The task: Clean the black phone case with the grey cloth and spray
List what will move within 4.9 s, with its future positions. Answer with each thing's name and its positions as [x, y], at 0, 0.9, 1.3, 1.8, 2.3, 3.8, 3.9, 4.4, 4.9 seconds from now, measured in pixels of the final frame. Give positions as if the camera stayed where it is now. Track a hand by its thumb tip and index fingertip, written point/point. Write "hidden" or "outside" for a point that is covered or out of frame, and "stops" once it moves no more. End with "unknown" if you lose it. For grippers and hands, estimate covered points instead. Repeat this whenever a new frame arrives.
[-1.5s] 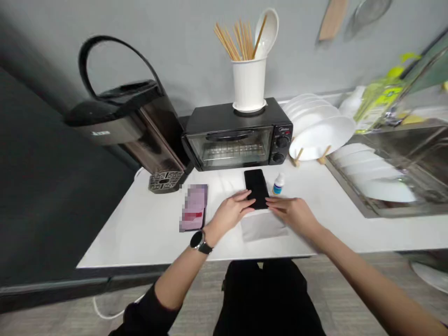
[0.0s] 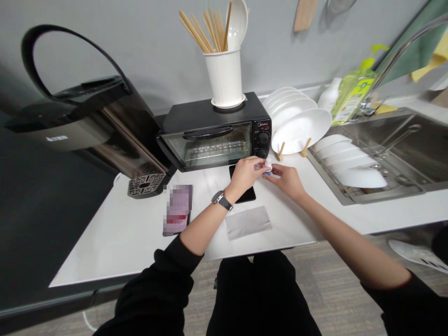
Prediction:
grey cloth: [248, 222] [248, 222] [248, 219] [248, 213] [248, 209] [248, 228] stops
left hand: [270, 168]/[268, 166] [232, 221]/[229, 218] [231, 218]/[232, 216] [232, 210]/[229, 214] [229, 208]/[229, 207] [233, 211]/[233, 209] [233, 212]/[232, 208] [231, 207]/[235, 196] [239, 219]/[239, 198]
right hand: [263, 175]/[265, 172] [262, 208]/[261, 205] [262, 208]/[263, 212] [264, 201]/[262, 202] [267, 204]/[266, 204] [260, 226]/[253, 218] [261, 228]/[253, 218] [261, 227]/[252, 215] [256, 217]/[248, 199]

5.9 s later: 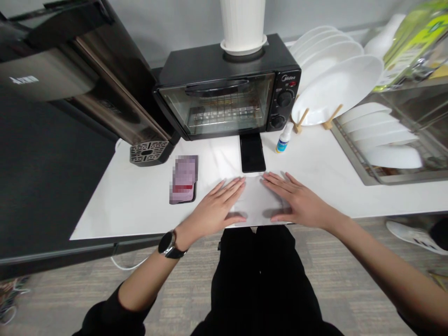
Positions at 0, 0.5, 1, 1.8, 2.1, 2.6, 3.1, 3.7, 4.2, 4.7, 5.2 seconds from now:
left hand: [246, 222]/[248, 184] [247, 223]/[249, 187] [247, 230]/[247, 184] [247, 233]/[244, 178] [247, 233]/[244, 177] [246, 230]/[244, 178] [248, 222]/[247, 184] [247, 223]/[244, 178] [249, 199]/[247, 171] [246, 213]/[245, 178] [245, 226]/[243, 185]
right hand: [271, 220]/[263, 181] [274, 223]/[262, 186] [274, 226]/[264, 183] [276, 228]/[267, 176] [276, 229]/[267, 176] [276, 226]/[270, 175] [274, 218]/[271, 178] [275, 219]/[274, 175] [268, 202]/[264, 168] [275, 212]/[274, 172] unknown

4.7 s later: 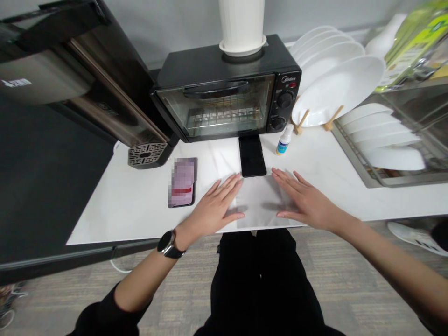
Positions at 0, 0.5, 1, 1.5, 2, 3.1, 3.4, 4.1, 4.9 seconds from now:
small white spray bottle: [284, 141] [284, 141] [284, 141] [284, 141] [284, 141] [291, 246] [335, 229] [285, 199] [279, 190]
clear spray bottle cap: [289, 129] [289, 129] [289, 129] [289, 129] [289, 129] [273, 242] [203, 223] [231, 206] [230, 210]
left hand: [246, 217]/[245, 181] [245, 230]/[242, 187] [244, 221]/[243, 185] [243, 226]/[242, 184] [267, 221]/[278, 196] [282, 250]/[259, 245] [223, 216]/[213, 226] [241, 203]/[233, 210] [242, 205]/[234, 212]

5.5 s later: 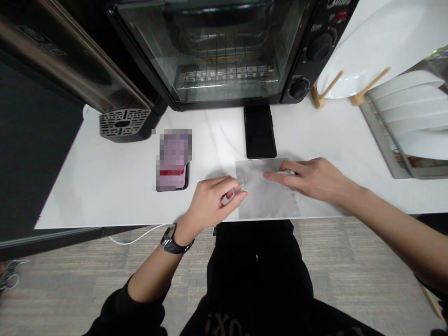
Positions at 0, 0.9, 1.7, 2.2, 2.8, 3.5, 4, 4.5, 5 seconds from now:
small white spray bottle: [288, 174] [355, 166] [285, 177] [281, 174] [284, 181] [284, 180] [277, 207] [333, 157] [301, 106]
clear spray bottle cap: [230, 196] [230, 196] [230, 194] [229, 194] [230, 194] [229, 195] [252, 216] [283, 147] [307, 93]
left hand: [246, 192]/[235, 199] [246, 192]/[236, 199] [245, 191]/[234, 198] [244, 191]/[233, 198] [245, 192]/[232, 199] [246, 191]/[233, 199] [269, 217]/[249, 214] [282, 202]/[267, 188] [253, 131]/[253, 134]
right hand: [291, 173]/[266, 174] [371, 212]/[285, 172] [265, 188]/[281, 179] [263, 181]/[272, 168] [269, 187]/[270, 173] [269, 184]/[270, 170] [262, 230]/[273, 200] [337, 135]/[315, 161] [283, 117]/[290, 106]

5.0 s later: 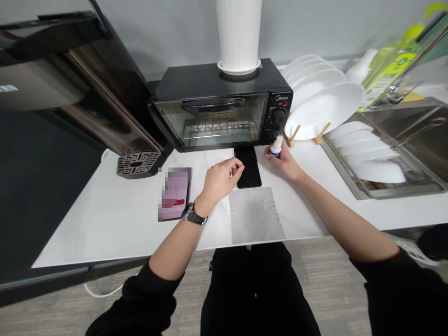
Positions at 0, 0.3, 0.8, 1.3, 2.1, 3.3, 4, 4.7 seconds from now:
black smartphone: [248, 167] [248, 167] [245, 165] [241, 171] [255, 188] [248, 177] [249, 181] [250, 183]
black phone case: [248, 167] [248, 167] [245, 165] [241, 171] [255, 188] [248, 177] [249, 182] [252, 183]
left hand: [242, 168]/[242, 169] [240, 171]/[237, 168] [234, 172]/[233, 156] [232, 186]/[233, 160] [248, 197]/[244, 176] [246, 193]/[234, 163] [248, 202]/[239, 168] [249, 200]/[242, 164]
right hand: [264, 156]/[269, 148] [283, 161]/[295, 150] [271, 157]/[277, 154] [283, 171]/[282, 167] [271, 163]/[261, 173] [274, 175]/[263, 166] [277, 181]/[265, 172] [272, 177]/[263, 166]

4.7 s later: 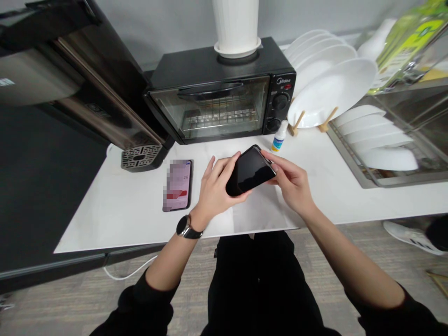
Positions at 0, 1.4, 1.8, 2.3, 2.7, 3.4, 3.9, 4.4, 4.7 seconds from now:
grey cloth: [258, 211] [258, 211] [258, 211] [258, 211] [258, 211] [297, 204] [279, 196] [250, 199] [247, 201]
black smartphone: [250, 172] [252, 155] [251, 156] [247, 156] stops
black phone case: [252, 172] [273, 183] [273, 185] [267, 183] [234, 196] [253, 184] [264, 182] stops
left hand: [249, 189]/[242, 153] [250, 167]/[255, 145] [250, 165]/[253, 140] [267, 208]/[254, 171] [229, 214]/[226, 183] [243, 196]/[252, 172] [266, 195]/[268, 177] [252, 190]/[252, 178] [258, 194]/[248, 170]
right hand: [272, 165]/[263, 154] [290, 155]/[282, 152] [289, 156]/[280, 153] [287, 163]/[280, 157] [268, 183]/[267, 173] [324, 196]/[325, 198] [293, 172]/[293, 180] [264, 190]/[268, 171] [260, 209]/[256, 195]

